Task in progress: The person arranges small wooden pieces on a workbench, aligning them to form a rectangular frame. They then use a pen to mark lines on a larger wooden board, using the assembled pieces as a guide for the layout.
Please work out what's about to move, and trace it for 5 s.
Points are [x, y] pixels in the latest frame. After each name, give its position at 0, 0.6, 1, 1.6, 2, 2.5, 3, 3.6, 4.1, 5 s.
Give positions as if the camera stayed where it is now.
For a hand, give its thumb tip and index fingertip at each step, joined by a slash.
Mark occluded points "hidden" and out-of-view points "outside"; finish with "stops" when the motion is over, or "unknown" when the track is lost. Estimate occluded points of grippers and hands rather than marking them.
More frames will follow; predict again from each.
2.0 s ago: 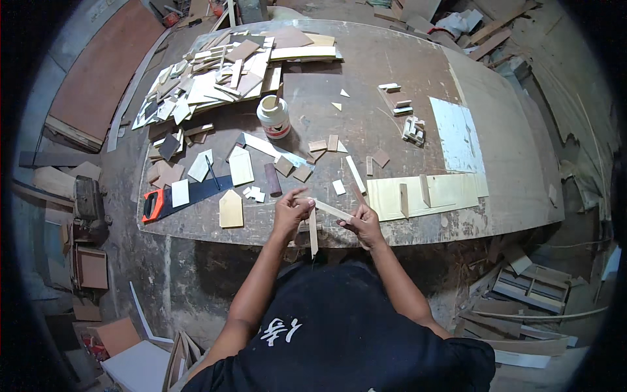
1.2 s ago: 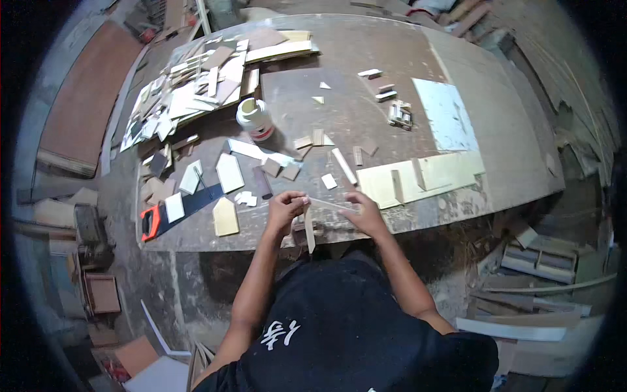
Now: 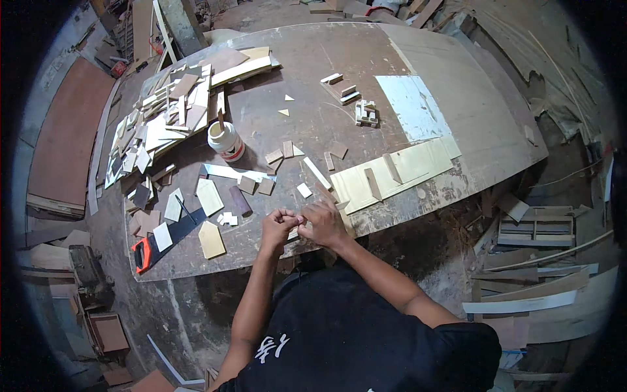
thin wooden strip with angled ends: hidden [293, 183] [325, 171] [349, 171] [361, 171] [371, 169] [366, 168] [363, 174] [361, 177] [361, 180]
thin wooden strip with angled ends: hidden [308, 208] [344, 202] [379, 182] [391, 176] [401, 171] [394, 167] [391, 171] stops
left hand: [299, 218]/[293, 214] [274, 205]/[272, 204] [304, 203]/[303, 201] [351, 202]/[348, 199] [373, 202]/[371, 205] [385, 198]/[383, 200] [380, 194]/[377, 199] [384, 200]/[379, 204] stops
right hand: [301, 226]/[307, 217] [326, 247]/[335, 243] [317, 204]/[314, 196] [348, 197]/[351, 199] [371, 198]/[371, 193] [383, 194]/[381, 189] [388, 189]/[383, 183] [383, 190]/[378, 188] [381, 196]/[377, 194] [383, 195]/[379, 194]

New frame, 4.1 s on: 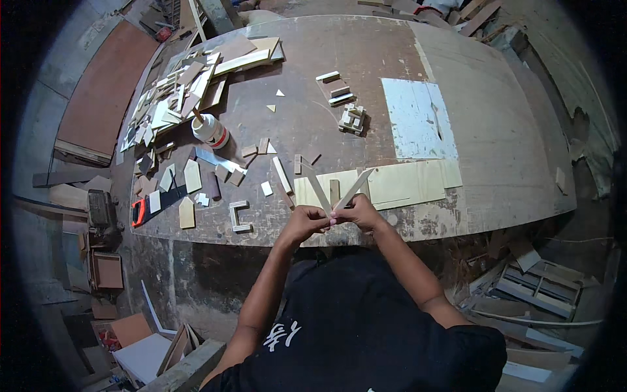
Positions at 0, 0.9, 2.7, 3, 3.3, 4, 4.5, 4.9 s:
thin wooden strip with angled ends: [316, 188] [315, 192] [331, 185] [330, 186] [329, 188] [321, 193] stops
thin wooden strip with angled ends: [353, 190] [351, 190] [366, 184] [365, 186] [364, 186] [358, 194] stops

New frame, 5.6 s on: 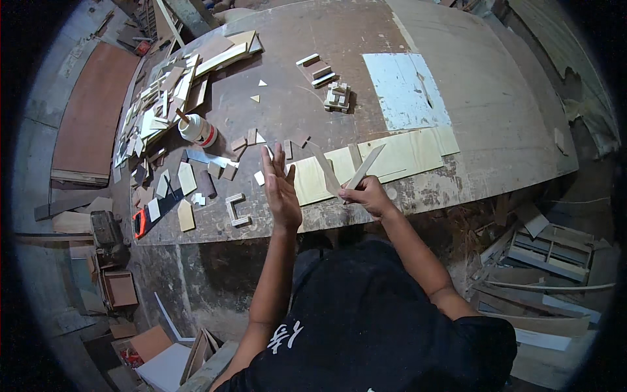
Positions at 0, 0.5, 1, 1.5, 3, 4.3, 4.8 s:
thin wooden strip with angled ends: [326, 171] [321, 167] [319, 168] [315, 167] [318, 165] [312, 170] [312, 169]
thin wooden strip with angled ends: [364, 169] [362, 165] [358, 165] [354, 163] [358, 166] [348, 166] [350, 164]
left hand: [270, 174]/[265, 147] [227, 312]/[159, 200] unknown

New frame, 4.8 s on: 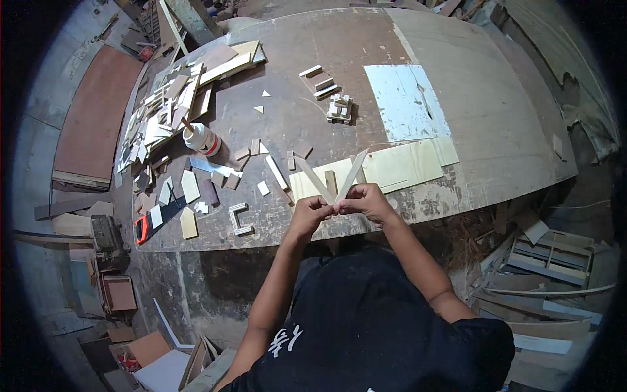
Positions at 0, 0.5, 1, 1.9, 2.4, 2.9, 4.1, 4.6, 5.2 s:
thin wooden strip with angled ends: [352, 175] [338, 167] [339, 164] [349, 159] [350, 163] [348, 166] [347, 169] [361, 170] [361, 175]
left hand: [335, 207]/[332, 210] [324, 198]/[322, 201] [326, 196]/[324, 200] [337, 194]/[338, 193] [335, 196]/[334, 195] [338, 210]/[327, 179] [338, 221]/[333, 198] [321, 207]/[316, 207] [327, 211]/[324, 207]
right hand: [341, 203]/[341, 201] [358, 187]/[353, 190] [356, 187]/[350, 189] [345, 192]/[343, 190] [343, 192]/[340, 191] [342, 201]/[341, 200] [338, 206]/[338, 205] [348, 199]/[348, 199] [347, 203]/[348, 206]

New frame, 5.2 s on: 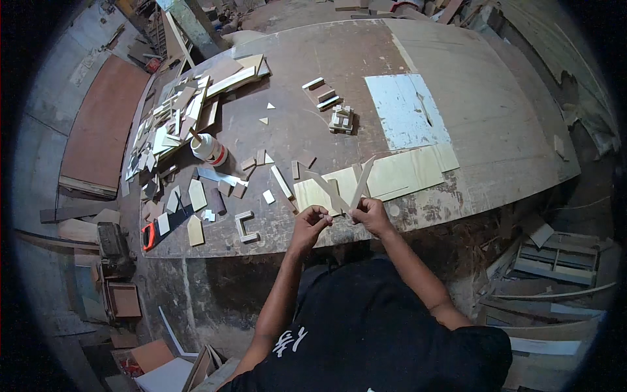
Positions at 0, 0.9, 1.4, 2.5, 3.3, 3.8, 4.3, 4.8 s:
thin wooden strip with angled ends: [329, 190] [324, 201] [374, 177] [282, 190] [239, 216] [216, 230] [214, 236] [204, 223]
thin wooden strip with angled ends: [362, 182] [360, 189] [400, 175] [333, 177] [302, 219] [283, 244] [281, 252] [282, 250]
left hand: [330, 218]/[327, 214] [325, 223]/[322, 217] [315, 218]/[317, 213] [306, 219]/[307, 213] [280, 230]/[281, 213] [267, 229]/[268, 224] [257, 235]/[259, 231] [239, 218]/[243, 218]
right hand: [349, 210]/[351, 213] [347, 215]/[348, 217] [385, 195]/[386, 200] [323, 202]/[326, 207] [294, 231]/[298, 227] [293, 231]/[293, 201] [299, 237]/[303, 234] [304, 247]/[302, 247]

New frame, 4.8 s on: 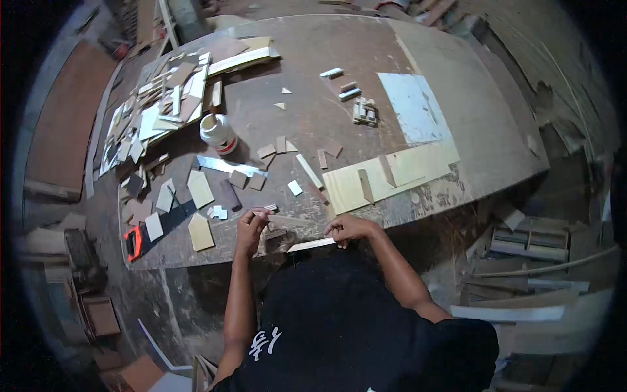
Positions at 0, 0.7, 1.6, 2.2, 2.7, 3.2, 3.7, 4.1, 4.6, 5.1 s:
thin wooden strip with angled ends: [290, 220] hidden [354, 207] [320, 226] [295, 218] stops
thin wooden strip with angled ends: [312, 244] [381, 178] [377, 164] [388, 178] [359, 186] stops
long pale plywood board: [394, 174] [394, 174] [399, 171] [405, 185] stops
short wooden block: [365, 185] [358, 181] [326, 138] stops
small dark brown wood strip: [321, 196] [321, 196] [321, 196] [321, 196] [295, 179] stops
left hand: [263, 213]/[267, 213] [357, 205]/[360, 185] [358, 210]/[343, 164] [353, 213]/[348, 201] [304, 202]/[303, 190] [338, 198]/[331, 188] [333, 195]/[330, 194] [333, 199]/[330, 196] stops
right hand: [336, 239]/[332, 239] [389, 194]/[397, 188] [384, 176]/[392, 158] [396, 182]/[402, 175] [372, 190]/[372, 178] [374, 189]/[375, 174] [377, 185]/[378, 180] stops

